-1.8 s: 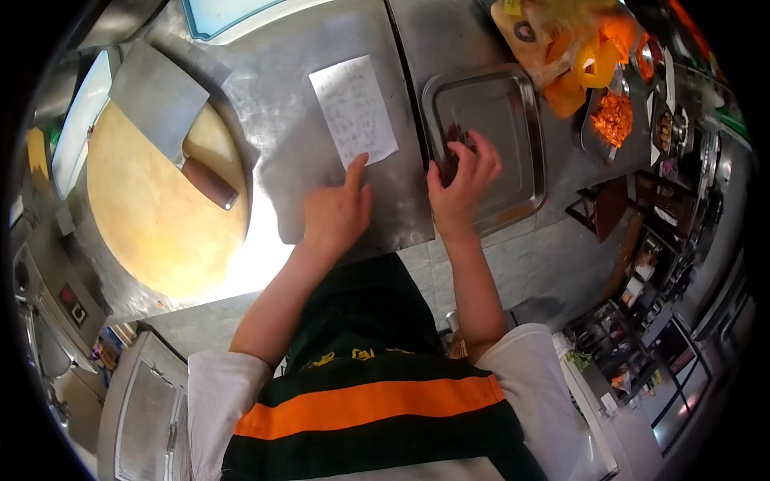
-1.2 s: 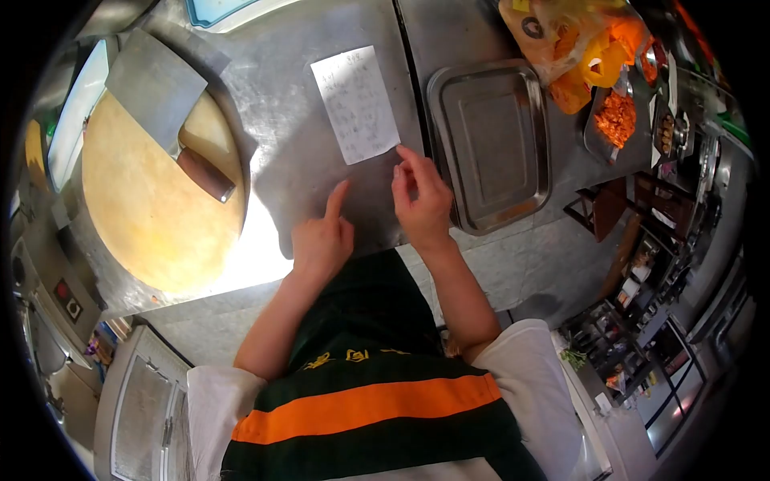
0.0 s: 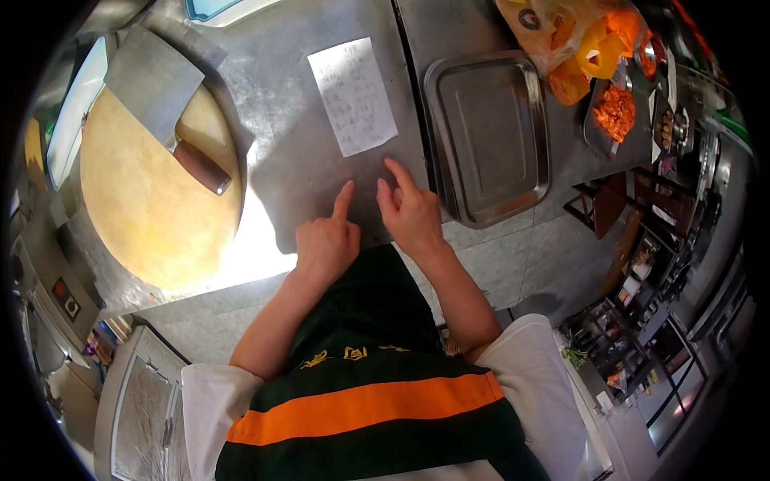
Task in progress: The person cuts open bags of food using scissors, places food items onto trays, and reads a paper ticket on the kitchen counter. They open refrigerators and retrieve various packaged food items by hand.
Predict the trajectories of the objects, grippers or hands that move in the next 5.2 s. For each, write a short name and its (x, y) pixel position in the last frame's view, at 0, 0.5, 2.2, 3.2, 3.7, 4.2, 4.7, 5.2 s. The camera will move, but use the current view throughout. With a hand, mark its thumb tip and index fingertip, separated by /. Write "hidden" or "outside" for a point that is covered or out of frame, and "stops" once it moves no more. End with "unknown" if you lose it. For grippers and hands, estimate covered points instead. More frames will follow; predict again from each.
left hand: (347, 226)/(347, 184) (348, 229)/(349, 188) (341, 241)/(341, 203) (340, 243)/(339, 206) (339, 245)/(338, 208) stops
right hand: (384, 184)/(390, 163) (381, 190)/(387, 169) (374, 206)/(381, 182) (363, 211)/(372, 189) stops

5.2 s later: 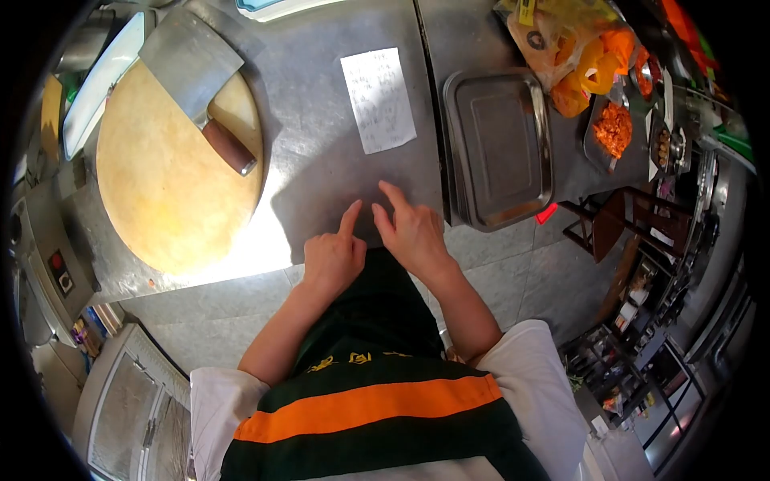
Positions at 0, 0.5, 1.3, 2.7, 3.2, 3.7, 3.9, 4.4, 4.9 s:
stainless steel refrigerator door: hidden hidden hidden hidden (76, 262) (76, 262) (76, 267) (78, 284) (126, 298)
left hand: (354, 240)/(355, 203) (355, 241)/(356, 203) (356, 241)/(357, 203) (165, 399)/(154, 397) (233, 405)/(235, 405) (111, 383)/(108, 383) (99, 371)/(94, 370) (78, 343)/(74, 337) (77, 314)/(76, 309)
right hand: (380, 208)/(388, 186) (378, 212)/(386, 190) (380, 212)/(389, 186) (135, 401)/(125, 394) (108, 383)/(104, 380) (63, 337)/(59, 327) (53, 318)/(49, 306) (64, 335)/(63, 329) (114, 383)/(115, 373)

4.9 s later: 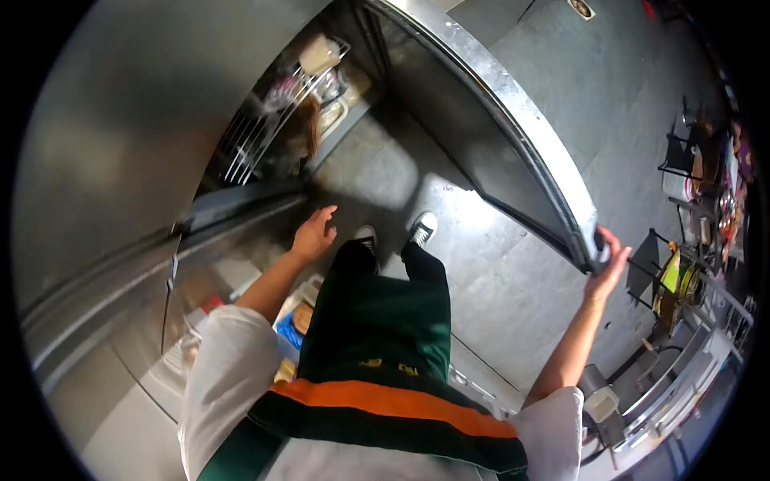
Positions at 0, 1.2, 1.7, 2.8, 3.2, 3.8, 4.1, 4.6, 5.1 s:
stainless steel refrigerator door: (487, 132) (415, 113) stops
tray of bamboo skewers in plastic: hidden (304, 108) (277, 117) (255, 137) (255, 137) hidden hidden hidden hidden
clear bag of pale yellow tofu sheets: hidden (312, 144) (312, 144) (312, 144) (319, 144) (324, 146) (332, 140) (443, 180) (422, 171)
left hand: (330, 231)/(331, 208) (279, 137)/(279, 134) (255, 137)/(249, 132) (268, 144)/(261, 140) (278, 139)/(278, 141) (282, 151)/(288, 154) (359, 183)/(356, 181) (318, 116)/(295, 108) (337, 126)/(340, 124)
right hand: (626, 252)/(601, 232) (329, 99)/(333, 97) (288, 107)/(287, 108) (303, 138)/(303, 132) (321, 157)/(323, 143) (309, 161)/(322, 133) (342, 151)/(363, 136) (445, 178)/(452, 176) (429, 173)/(435, 171)

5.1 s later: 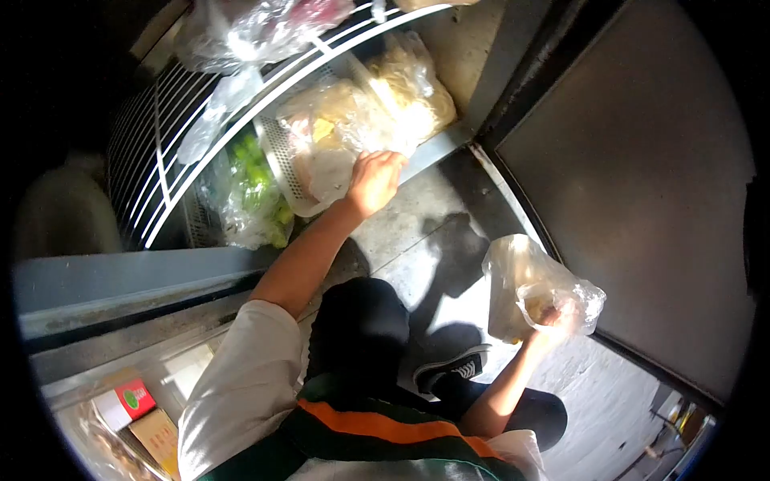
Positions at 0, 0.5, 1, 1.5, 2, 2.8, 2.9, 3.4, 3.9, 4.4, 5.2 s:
clear bag of pale yellow tofu sheets: (535, 291) (540, 296) (539, 294) (534, 304) (532, 297) (534, 295) (536, 296) (575, 382) hidden (636, 440) (652, 415)
small clear bag of pale food: (398, 77) (398, 77) (398, 77) (406, 88) (386, 126) (384, 151) (365, 129) hidden hidden hidden (391, 189)
left hand: (397, 168)/(403, 163) (378, 184)/(388, 176) (425, 92)/(422, 49) (384, 111)/(395, 102) (330, 125)/(355, 111) (348, 159)/(348, 155) (347, 145)/(341, 130) unknown
right hand: (563, 303)/(562, 296) (562, 304)/(562, 298) (560, 308)/(561, 301) (554, 315)/(557, 310) (561, 312)/(563, 304) (559, 306)/(562, 300) (555, 315)/(560, 310) (601, 371)/(600, 357) unknown

